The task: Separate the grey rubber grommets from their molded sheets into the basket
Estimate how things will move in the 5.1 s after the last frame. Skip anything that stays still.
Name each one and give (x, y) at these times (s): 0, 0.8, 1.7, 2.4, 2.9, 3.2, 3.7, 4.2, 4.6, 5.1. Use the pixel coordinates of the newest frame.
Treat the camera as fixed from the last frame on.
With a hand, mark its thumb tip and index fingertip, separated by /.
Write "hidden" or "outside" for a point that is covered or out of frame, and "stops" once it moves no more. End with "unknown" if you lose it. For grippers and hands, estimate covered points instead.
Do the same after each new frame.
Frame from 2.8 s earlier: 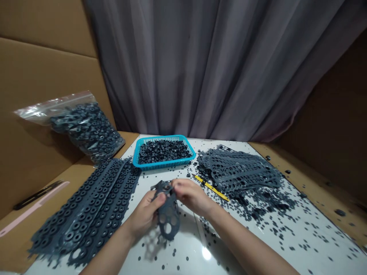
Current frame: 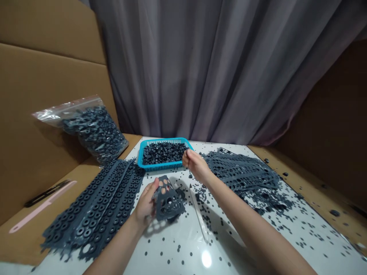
grey rubber sheet with punched holes: (168, 202) (168, 200) (249, 172) hidden hidden hidden hidden hidden hidden hidden
stack of emptied grey rubber sheets: (239, 172) (239, 172) (239, 172) (238, 176) (236, 171) (233, 170) (242, 161) (239, 153) (237, 171) (241, 172)
grey rubber strip of grommets: (106, 200) (106, 200) (106, 200) (106, 200) (106, 200) (106, 200) (106, 200) (106, 200) (106, 200) (94, 210)
left hand: (159, 177)/(163, 186) (164, 174)/(166, 183) (239, 153)/(235, 151) (216, 171)/(214, 167) (234, 183)/(232, 164) (228, 184)/(226, 164) (227, 155)/(225, 152) (227, 151)/(226, 146) (224, 193)/(220, 168) (114, 198)/(108, 190)
right hand: (185, 150)/(187, 158) (174, 161)/(170, 158) unknown

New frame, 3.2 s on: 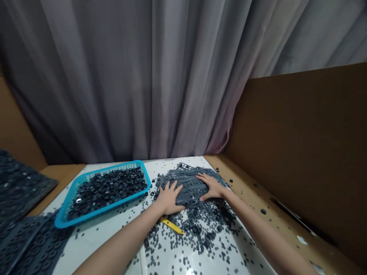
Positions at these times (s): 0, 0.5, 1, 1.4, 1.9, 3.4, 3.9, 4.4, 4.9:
stack of emptied grey rubber sheets: (190, 188) (196, 177) (192, 169) (190, 191) (192, 190) stops
left hand: (183, 209)/(182, 185) (181, 175)/(180, 171) (180, 171)/(180, 166) (176, 228)/(173, 194) outside outside outside outside outside
right hand: (201, 200)/(196, 176) (200, 184)/(197, 168) (208, 174)/(201, 168) (212, 205)/(202, 188) (177, 257)/(169, 250) outside (129, 262)/(129, 252) outside outside

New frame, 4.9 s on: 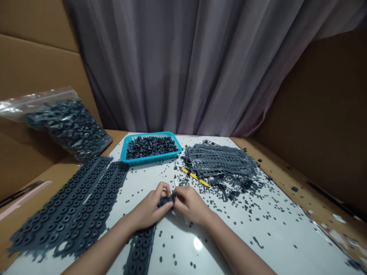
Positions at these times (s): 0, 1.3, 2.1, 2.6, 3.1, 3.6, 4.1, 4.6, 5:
grey rubber strip of grommets: (146, 237) (150, 234) (149, 236) (153, 233) (154, 226) (154, 229) (152, 232) (156, 226) (154, 217)
left hand: (170, 202)/(170, 196) (167, 188)/(163, 191) (170, 193)/(167, 194) (168, 190)/(162, 188) (160, 181)/(158, 182) (169, 195)/(166, 184) (171, 197)/(169, 190) (157, 180)/(157, 175) (162, 182)/(160, 172)
right hand: (176, 199)/(180, 203) (172, 200)/(176, 198) (168, 205)/(177, 210) (171, 195)/(175, 203) (191, 179)/(194, 193) (173, 195)/(179, 197) (171, 197)/(178, 208) (192, 173)/(194, 185) (159, 145)/(158, 144)

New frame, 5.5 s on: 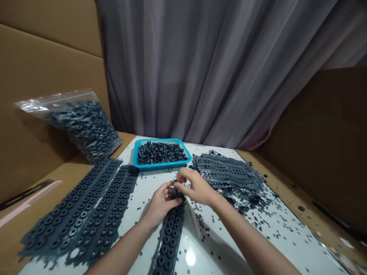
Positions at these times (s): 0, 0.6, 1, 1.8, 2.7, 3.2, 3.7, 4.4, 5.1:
grey rubber strip of grommets: (171, 229) (171, 239) (172, 242) (172, 242) (173, 235) (175, 241) (177, 240) (178, 236) (186, 243)
left hand: (182, 196)/(176, 182) (186, 206)/(182, 200) (190, 206)/(193, 220) (189, 216)/(189, 216) (183, 198)/(182, 201) (186, 204)/(191, 204) (188, 203)/(189, 212) (184, 196)/(184, 204) (190, 214)/(187, 220)
right hand: (176, 179)/(178, 179) (186, 203)/(192, 209) (196, 199)/(195, 210) (190, 207)/(197, 211) (216, 189)/(216, 204) (186, 207)/(191, 212) (192, 204)/(195, 215) (208, 190)/(207, 203) (188, 207)/(187, 209)

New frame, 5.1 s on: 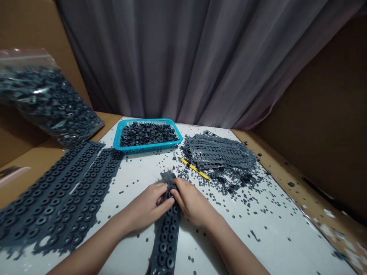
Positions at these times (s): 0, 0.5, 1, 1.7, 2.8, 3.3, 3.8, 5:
grey rubber strip of grommets: (167, 228) (163, 229) (160, 224) (165, 226) (161, 209) (162, 208) (164, 229) (152, 221)
left hand: (174, 198)/(171, 204) (177, 192)/(186, 191) (170, 182)/(172, 190) (176, 193)/(178, 188) (160, 170)/(160, 172) (166, 178)/(165, 176) (176, 200)/(176, 199) (164, 179)/(166, 183)
right hand: (172, 190)/(172, 192) (177, 184)/(177, 195) (192, 177)/(190, 187) (172, 191)/(175, 197) (139, 128)/(140, 127) (162, 154)/(163, 156) (168, 190)/(174, 198) (178, 183)/(178, 191)

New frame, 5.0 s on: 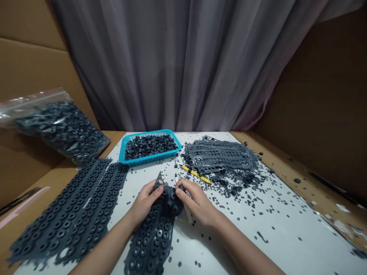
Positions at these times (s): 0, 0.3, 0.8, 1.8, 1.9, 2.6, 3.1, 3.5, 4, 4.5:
grey rubber strip of grommets: (155, 225) (155, 228) (153, 233) (155, 228) (155, 229) (153, 232) (153, 231) (153, 222) (151, 229) (157, 225)
left hand: (164, 185)/(167, 189) (170, 192)/(167, 198) (171, 198)/(168, 197) (165, 185)/(164, 182) (164, 183)/(163, 180) (173, 200)/(172, 199) (167, 194)/(162, 203) (160, 178)/(162, 185) (167, 186)/(163, 194) (168, 191)/(171, 203)
right hand: (177, 188)/(178, 195) (181, 191)/(178, 193) (171, 204)/(176, 203) (173, 190)/(174, 199) (175, 186)/(177, 195) (172, 196)/(178, 199) (173, 194)/(178, 201) (187, 177)/(188, 188) (167, 197)/(172, 200) (170, 193)/(174, 203)

